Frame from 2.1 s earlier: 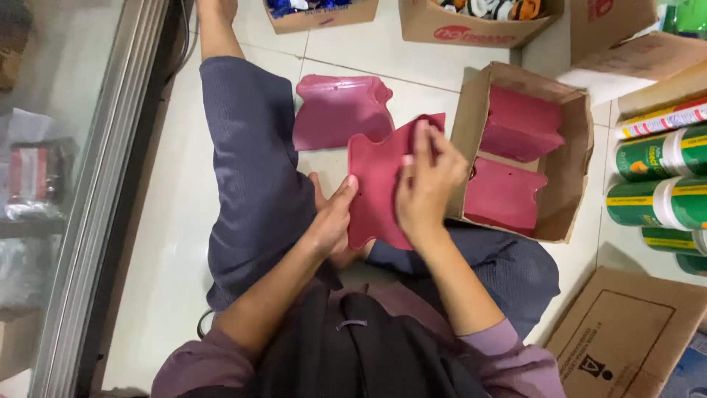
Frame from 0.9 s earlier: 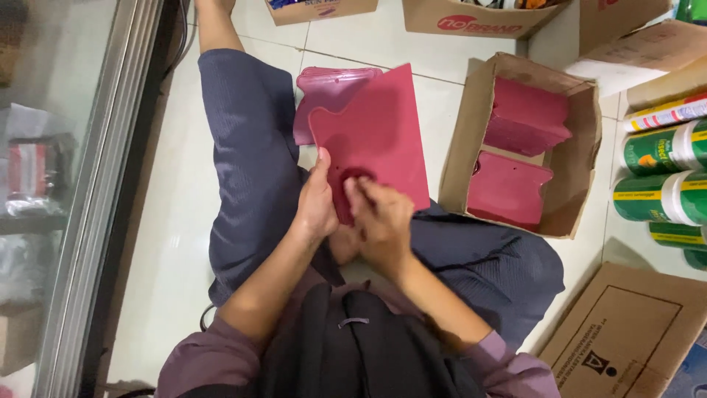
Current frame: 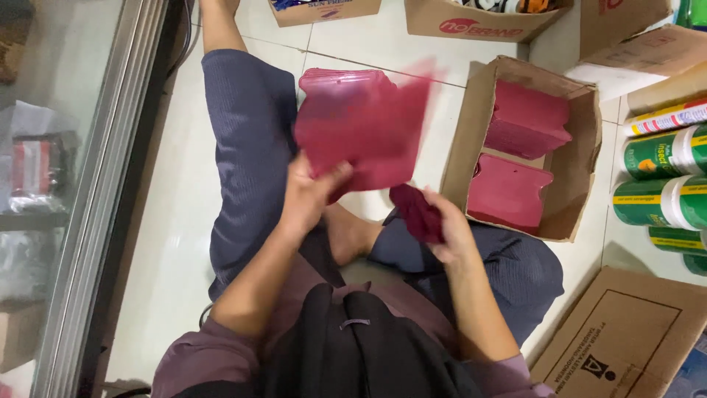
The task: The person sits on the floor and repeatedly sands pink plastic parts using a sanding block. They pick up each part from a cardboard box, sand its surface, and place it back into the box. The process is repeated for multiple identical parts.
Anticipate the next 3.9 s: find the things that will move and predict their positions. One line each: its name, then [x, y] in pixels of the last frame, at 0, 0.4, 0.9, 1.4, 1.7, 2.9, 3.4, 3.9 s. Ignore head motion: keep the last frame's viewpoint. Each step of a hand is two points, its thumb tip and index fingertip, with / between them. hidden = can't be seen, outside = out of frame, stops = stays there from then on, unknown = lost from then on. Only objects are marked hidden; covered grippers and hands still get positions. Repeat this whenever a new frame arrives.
dark red cloth: [418, 212] [454, 213] [366, 177] [469, 142] [359, 162] [425, 171] [397, 182] hidden
curved pink plastic plate: [365, 133] [399, 185] [397, 166] [385, 185] [401, 172] [374, 145] [368, 131] [379, 140]
left hand: [350, 167]/[342, 147] [333, 161]/[326, 130] [353, 156]/[316, 167] [334, 173]/[315, 161] [346, 153]/[337, 151] [323, 131]/[360, 130] [323, 128]/[338, 117] [376, 162]/[368, 152]
right hand: [421, 190]/[409, 193] [439, 184]/[433, 170] [352, 206]/[354, 182] [479, 136]/[487, 110] [355, 185]/[354, 160] [418, 187]/[427, 159] [384, 188]/[381, 201] [394, 216]/[391, 196]

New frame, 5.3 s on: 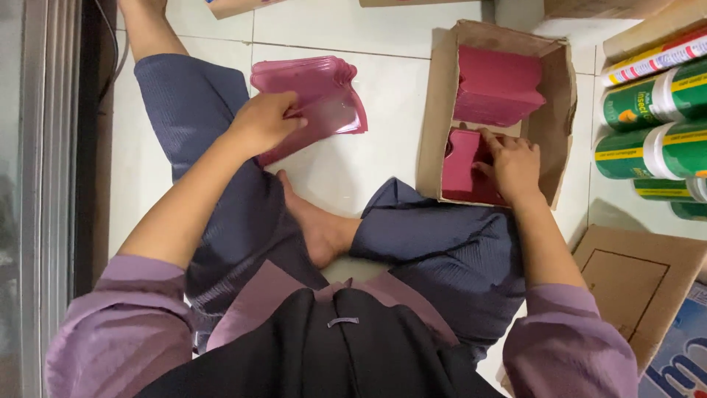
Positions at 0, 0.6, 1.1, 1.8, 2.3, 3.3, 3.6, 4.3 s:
dark red cloth: hidden [452, 160] [358, 153] [358, 184] [344, 180] [421, 146] [448, 134] [311, 183]
curved pink plastic plate: [473, 168] [473, 199] stops
curved pink plastic plate: [312, 114] [356, 155] [325, 188] [320, 201] [314, 191] [328, 237] [324, 223] [326, 205]
left hand: [303, 120]/[291, 120] [337, 163]/[315, 144] [329, 166]/[336, 152] [345, 180]/[333, 161] [340, 177]/[330, 162] [335, 182]/[346, 177] [308, 180]/[296, 171] [304, 158]/[283, 166]
right hand: [480, 167]/[483, 131] [462, 128]/[456, 102] [355, 180]/[350, 151] [368, 173]/[367, 163] [342, 206]/[341, 175] [350, 169]/[353, 131] [456, 127]/[461, 99] [313, 208]/[304, 183]

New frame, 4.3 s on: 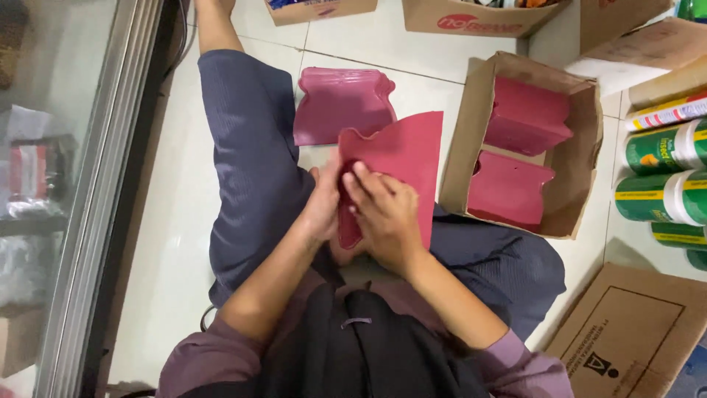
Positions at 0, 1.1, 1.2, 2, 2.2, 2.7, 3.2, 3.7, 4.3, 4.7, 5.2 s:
dark red cloth: [351, 177] [404, 178] [433, 172] [462, 182] [471, 185] [456, 124] [363, 159] [392, 162] [382, 183] [424, 172] hidden
curved pink plastic plate: [393, 177] [360, 135] [352, 134] [395, 199] [382, 182] [386, 200] [404, 183] [376, 156] [373, 133] [347, 124] [388, 146]
left hand: [350, 152]/[322, 162] [316, 130]/[341, 130] [306, 128]/[328, 126] [353, 174]/[322, 164] [346, 161]/[314, 167] [350, 188]/[355, 173] [351, 176]/[322, 170] [336, 141]/[339, 161] [321, 124]/[352, 124] [290, 121]/[324, 118] [404, 175]/[379, 157]
right hand: [350, 201]/[346, 175] [403, 204]/[401, 182] [426, 188]/[429, 170] [431, 206]/[429, 201] [487, 174]/[479, 172] [465, 136]/[462, 112] [359, 184]/[355, 156] [379, 187]/[379, 159] [367, 210]/[371, 182] [418, 186]/[417, 172] [414, 213]/[413, 202]

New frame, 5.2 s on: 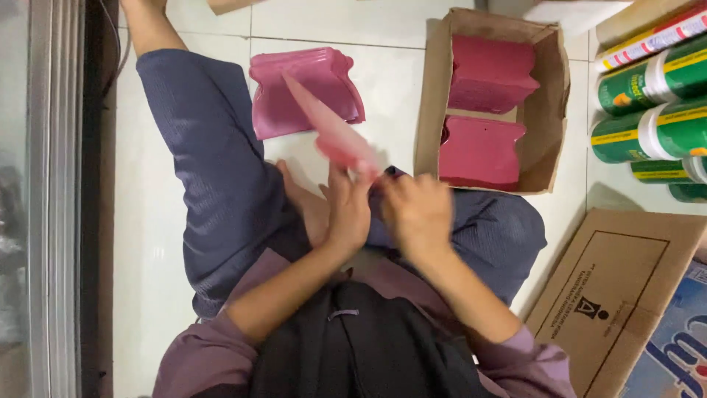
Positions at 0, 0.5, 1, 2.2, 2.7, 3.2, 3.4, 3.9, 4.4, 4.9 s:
dark red cloth: hidden hidden hidden [487, 180] [480, 179] [322, 171] [358, 114] [369, 106] [380, 98] [366, 133]
curved pink plastic plate: [337, 130] [503, 136] [483, 147] [472, 161] stops
curved pink plastic plate: [305, 93] [305, 93] [305, 93] [312, 95] [313, 88] [376, 153] [370, 182] [368, 171] [356, 154] [328, 122]
left hand: [364, 157]/[340, 141] [329, 173]/[334, 160] [336, 173]/[337, 160] [302, 111]/[272, 68] [294, 82]/[287, 89] [301, 143]/[338, 164] [365, 218]/[350, 152] [334, 216]/[320, 157] [327, 170]/[301, 144] [282, 132]/[278, 151]
right hand: [384, 194]/[382, 183] [579, 136]/[578, 129] [516, 140]/[522, 121] [476, 164]/[489, 146] [484, 157]/[488, 140] [315, 168]/[322, 164] [357, 139]/[352, 97] [443, 106]/[436, 83] [376, 131]/[375, 90] [358, 162]/[358, 131]

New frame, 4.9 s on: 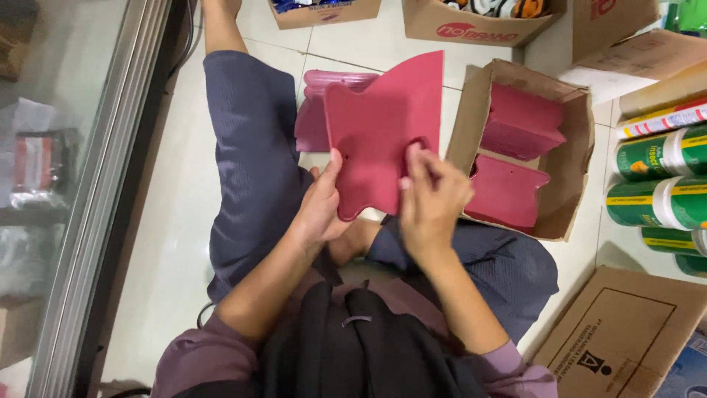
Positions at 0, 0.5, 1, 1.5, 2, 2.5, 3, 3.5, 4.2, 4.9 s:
dark red cloth: [416, 149] [394, 175] [418, 184] [441, 194] [398, 148] [390, 154] [363, 194] [389, 154] [437, 169] [396, 195]
curved pink plastic plate: [382, 135] [353, 115] [413, 209] [373, 165] [398, 170] [398, 178] [394, 169] [424, 189] [405, 151] [392, 140]
left hand: [342, 136]/[323, 155] [317, 129]/[333, 121] [362, 195]/[382, 196] [335, 157]/[350, 158] [356, 170]/[317, 165] [361, 178]/[322, 170] [348, 168]/[314, 168] [368, 181]/[371, 165] [348, 145]/[315, 163] [354, 140]/[319, 162]
right hand: [404, 174]/[410, 147] [398, 192]/[395, 177] [446, 177]/[413, 181] [436, 181]/[442, 174] [383, 181]/[391, 147] [379, 175]/[377, 146] [359, 214]/[359, 191] [378, 151]/[392, 195] [420, 189]/[438, 159] [397, 207]/[391, 190]

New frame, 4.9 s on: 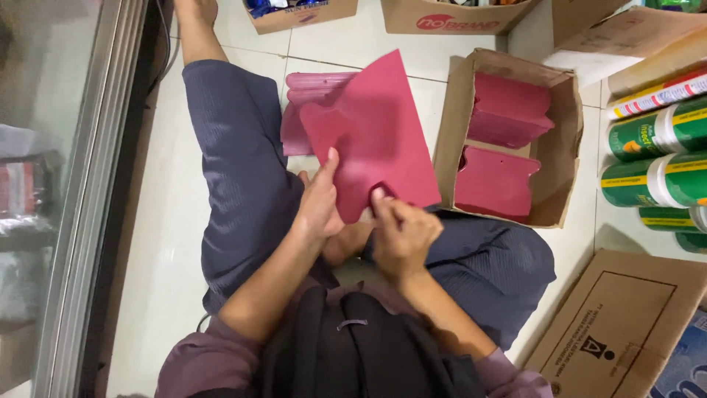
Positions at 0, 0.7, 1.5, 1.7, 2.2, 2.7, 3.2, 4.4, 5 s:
dark red cloth: [380, 193] hidden hidden hidden [487, 145] [389, 113] [437, 154] [414, 133] [348, 178]
curved pink plastic plate: [371, 138] [442, 155] [490, 181] stops
curved pink plastic plate: [304, 111] [304, 111] [334, 114] [332, 103] [372, 142] [375, 177] [348, 155] [361, 155] [364, 131]
left hand: [333, 141]/[303, 165] [425, 218]/[429, 170] [323, 133]/[317, 86] [324, 133]/[330, 115] [353, 172]/[342, 146] [365, 215]/[360, 162] [336, 194]/[334, 147] [340, 138]/[357, 141] [322, 119]/[332, 138]
right hand: [382, 206]/[375, 189] [443, 197]/[452, 186] [510, 161]/[514, 162] [504, 155]/[498, 151] [515, 120]/[501, 110] [386, 139]/[384, 107] [452, 141]/[443, 128] [395, 158]/[405, 126] [348, 207]/[342, 181]

